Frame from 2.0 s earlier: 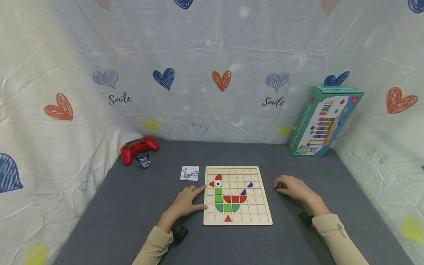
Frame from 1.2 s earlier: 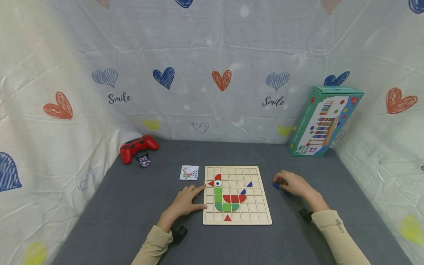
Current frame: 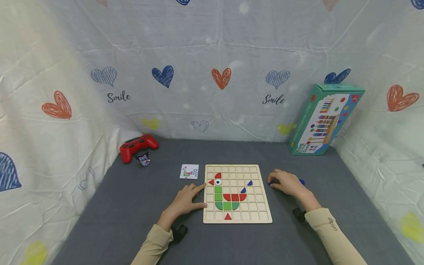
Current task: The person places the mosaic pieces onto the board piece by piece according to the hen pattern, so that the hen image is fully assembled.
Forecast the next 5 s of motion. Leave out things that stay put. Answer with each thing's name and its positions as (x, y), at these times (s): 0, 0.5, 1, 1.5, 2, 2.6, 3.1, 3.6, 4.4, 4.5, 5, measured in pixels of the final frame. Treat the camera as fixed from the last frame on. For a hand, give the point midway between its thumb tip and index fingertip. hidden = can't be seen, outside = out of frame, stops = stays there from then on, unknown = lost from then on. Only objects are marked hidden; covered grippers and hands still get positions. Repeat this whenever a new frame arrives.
blue semicircle mosaic piece: (270, 184) (261, 183) (253, 186) (250, 190) stops
right hand: (269, 185) (259, 186) (250, 190) (248, 192) (250, 193) (253, 191) (266, 192) (277, 195) (288, 196) stops

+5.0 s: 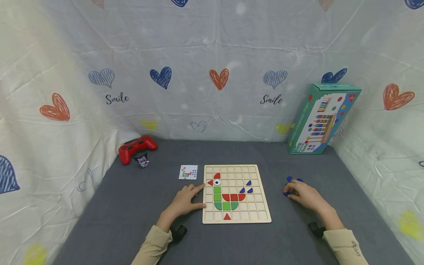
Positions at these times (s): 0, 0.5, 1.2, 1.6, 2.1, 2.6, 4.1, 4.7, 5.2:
blue semicircle mosaic piece: (286, 194) (278, 194) (265, 193) (257, 193) (251, 197) stops
right hand: (285, 196) (276, 196) (263, 195) (255, 196) (249, 198) (250, 199) (266, 192) (282, 183) (289, 180)

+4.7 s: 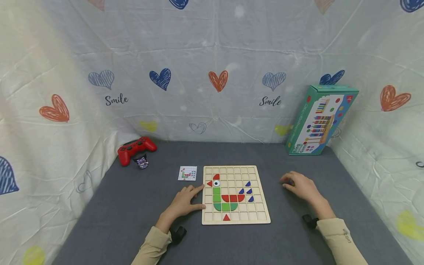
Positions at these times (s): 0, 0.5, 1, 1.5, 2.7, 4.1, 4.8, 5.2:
blue semicircle mosaic piece: (288, 179) (288, 179) (288, 178) (285, 176) (266, 178) (254, 183) stops
right hand: (281, 184) (288, 180) (288, 180) (283, 178) (265, 179) (253, 185) (258, 185) (267, 185)

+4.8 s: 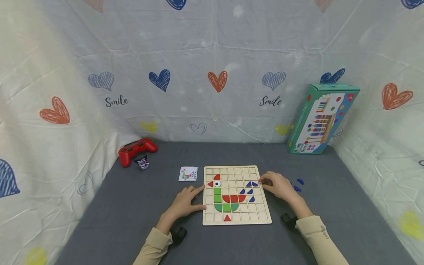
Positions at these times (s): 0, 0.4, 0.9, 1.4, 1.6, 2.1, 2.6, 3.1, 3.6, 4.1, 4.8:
blue semicircle mosaic piece: (288, 185) (288, 185) (288, 185) (288, 185) (289, 184) (287, 185) (274, 185) (262, 186) (257, 189) stops
right hand: (259, 185) (268, 185) (280, 186) (286, 186) (287, 186) (285, 186) (272, 186) (260, 188) (256, 190) (256, 191) (261, 190)

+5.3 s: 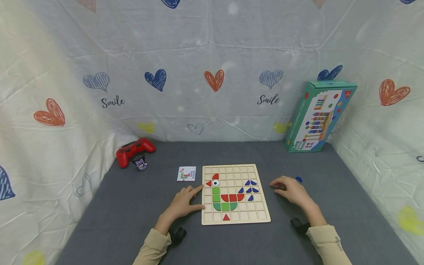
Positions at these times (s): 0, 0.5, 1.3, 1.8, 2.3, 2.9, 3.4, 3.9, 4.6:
blue semicircle mosaic piece: (296, 187) (296, 187) (296, 187) (294, 188) (284, 187) (271, 190) (264, 194) (258, 197) (257, 198)
right hand: (272, 189) (283, 189) (295, 189) (291, 190) (282, 188) (269, 191) unknown

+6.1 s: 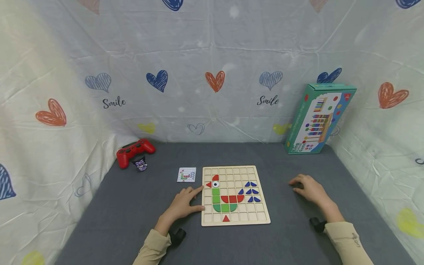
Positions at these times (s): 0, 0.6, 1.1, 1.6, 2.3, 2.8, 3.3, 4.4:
blue semicircle mosaic piece: hidden hidden (300, 182) (298, 183) (287, 185) (277, 187) (268, 191) (259, 204)
right hand: (290, 188) (297, 185) (299, 184) (298, 185) (286, 186) (275, 189) (266, 193) (258, 206)

